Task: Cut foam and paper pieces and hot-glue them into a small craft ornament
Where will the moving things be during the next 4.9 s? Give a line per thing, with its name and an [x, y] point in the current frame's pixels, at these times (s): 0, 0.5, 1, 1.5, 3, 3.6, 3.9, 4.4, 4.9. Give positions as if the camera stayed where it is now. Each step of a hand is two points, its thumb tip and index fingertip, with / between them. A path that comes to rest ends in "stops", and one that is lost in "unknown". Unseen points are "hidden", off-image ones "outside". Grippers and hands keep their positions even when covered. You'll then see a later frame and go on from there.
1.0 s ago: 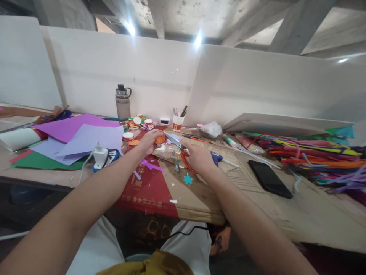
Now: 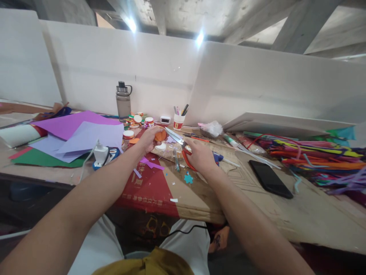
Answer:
large scissors with red and yellow handles: [184, 145] [184, 146] [182, 148] [186, 148] [187, 154] [186, 156] [190, 157] stops
orange foam disc: [161, 136] [161, 137] [160, 138] [161, 136] [163, 133] [158, 126] [163, 127] [162, 127] [167, 130]
yellow-topped paper cup section: hidden hidden hidden hidden [162, 136] [157, 128] [161, 129] [160, 129] [165, 133]
slim metal craft knife: [177, 160] [177, 160] [177, 160] [177, 160] [177, 160] [177, 160] [174, 154] [175, 144] [173, 146]
left hand: [164, 130]/[162, 129] [165, 131]/[162, 131] [163, 133]/[162, 132] [166, 130]/[166, 129] [162, 125]/[167, 125] [156, 118]/[159, 122] [162, 122]/[161, 121] [159, 122]/[159, 123] [163, 124]/[165, 126]
right hand: [186, 150]/[184, 140] [186, 150]/[184, 142] [185, 152]/[182, 146] [186, 149]/[183, 143] [188, 158]/[188, 155] [180, 153]/[180, 152] [175, 159]/[175, 154] [176, 149]/[174, 153] [174, 152]/[175, 158]

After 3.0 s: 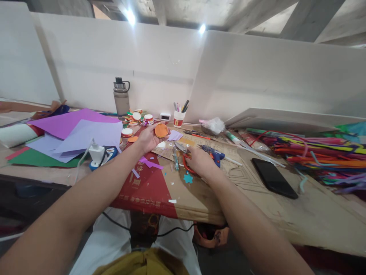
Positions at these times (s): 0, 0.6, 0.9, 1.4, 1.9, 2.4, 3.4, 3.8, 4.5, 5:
orange foam disc: [161, 131] [157, 124] [161, 125] [160, 125] [165, 128] [167, 129] [170, 149] [170, 157] stops
yellow-topped paper cup section: [161, 134] [155, 126] [159, 127] [158, 127] [163, 131] [165, 132] [166, 132] [159, 133] [152, 126] [152, 129]
slim metal craft knife: [176, 160] [176, 160] [173, 153] [174, 143] [171, 144] [172, 145] [171, 147] [169, 172] [174, 174] [174, 174]
left hand: [160, 123]/[165, 123] [153, 115]/[157, 120] [159, 119]/[159, 119] [156, 120]/[157, 121] [161, 121]/[164, 124] [164, 123]/[167, 124] [164, 125]/[168, 125] [162, 134]/[161, 127] [151, 126]/[151, 120] [147, 122]/[152, 122]
right hand: [188, 157]/[188, 153] [179, 151]/[179, 151] [174, 158]/[174, 153] [175, 148]/[173, 152] [173, 151]/[174, 157] [175, 152]/[173, 157] [172, 152]/[176, 158] [169, 176]/[169, 178] [173, 150]/[172, 149] [163, 145]/[164, 144]

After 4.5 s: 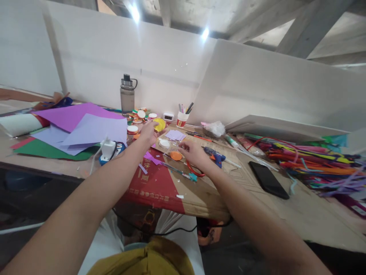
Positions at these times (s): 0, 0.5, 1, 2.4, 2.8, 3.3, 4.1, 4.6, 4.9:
yellow-topped paper cup section: [160, 125] [159, 127] [160, 129] [177, 134] [177, 133] [177, 133] [176, 133] [177, 131] [178, 129]
white paper cup bottom: [164, 144] [164, 144] [163, 143] [179, 133] [180, 132] [179, 133] [177, 133] [179, 130] [181, 130]
left hand: [160, 125]/[159, 118] [155, 120]/[160, 121] [158, 122]/[161, 122] [179, 126]/[183, 122] [180, 126]/[183, 123] [180, 127]/[184, 124] [176, 124]/[184, 122] [184, 134]/[186, 122] [185, 133]/[187, 122]
right hand: [180, 148]/[178, 148] [169, 143]/[169, 143] [168, 142]/[169, 140] [179, 138]/[182, 125] [179, 138]/[182, 125] [181, 138]/[181, 125] [179, 139]/[181, 126] [181, 137]/[182, 124] [182, 137]/[184, 123]

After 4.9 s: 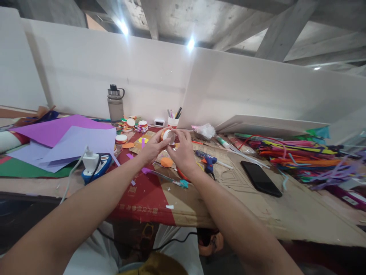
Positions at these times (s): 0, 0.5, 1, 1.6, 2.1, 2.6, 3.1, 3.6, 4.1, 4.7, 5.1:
yellow-topped paper cup section: [164, 137] [165, 138] [166, 139] [167, 141] [167, 146] [169, 141] [170, 139] [170, 138] [169, 141] [166, 140] [165, 141]
left hand: [171, 140]/[173, 129] [167, 136]/[172, 132] [170, 140]/[174, 135] [170, 141]/[170, 135] [167, 143]/[170, 143] [172, 145]/[174, 137] [171, 141]/[175, 133] [169, 137]/[175, 133] [170, 139]/[175, 133] [167, 139]/[168, 134] [167, 140]/[169, 135]
right hand: [170, 143]/[170, 130] [169, 142]/[170, 132] [167, 145]/[169, 133] [173, 137]/[172, 136] [171, 139]/[174, 142] [173, 141]/[174, 140] [174, 140]/[172, 138] [175, 139]/[174, 135] [175, 139]/[174, 135] [167, 142]/[168, 138] [167, 144]/[168, 139]

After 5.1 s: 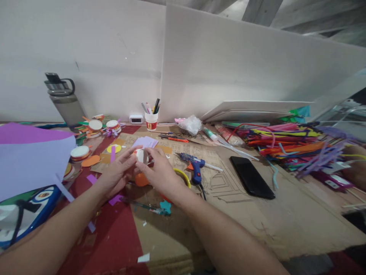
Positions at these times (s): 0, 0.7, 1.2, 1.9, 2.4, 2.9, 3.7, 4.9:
yellow-topped paper cup section: [136, 157] [135, 157] [134, 157] [132, 158] [132, 160] [132, 160] hidden [118, 174]
white paper cup bottom: [141, 156] [141, 156] [141, 157] [141, 157] [141, 157] [141, 158] [151, 149] [133, 154]
right hand: [137, 162]/[140, 152] [138, 162]/[140, 151] [138, 166]/[140, 149] [136, 166]/[141, 153] [136, 167]/[141, 154] [137, 168]/[137, 150] [146, 154]/[150, 149] [148, 163]/[151, 154]

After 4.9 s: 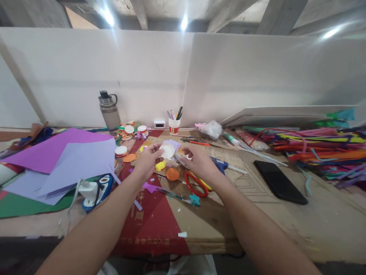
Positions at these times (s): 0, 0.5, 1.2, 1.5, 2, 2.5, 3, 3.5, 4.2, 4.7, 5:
large scissors with red and yellow handles: [188, 170] [188, 168] [189, 146] [175, 157] [175, 160] [173, 164] [173, 164] [174, 165] stops
white paper cup bottom: [167, 150] [162, 146] [155, 144] stops
left hand: [166, 149]/[164, 145] [163, 149]/[156, 148] [160, 147]/[155, 140] [159, 148]/[157, 140] [150, 137]/[156, 138] [147, 138]/[154, 138] [148, 139]/[155, 138] [148, 139]/[154, 138] [151, 139]/[153, 137] stops
right hand: [179, 159]/[181, 152] [193, 177]/[188, 170] [183, 156]/[186, 156] [173, 175]/[171, 164] [170, 168]/[170, 164] [170, 169]/[172, 174] [172, 166]/[176, 177] [170, 168]/[175, 177] stops

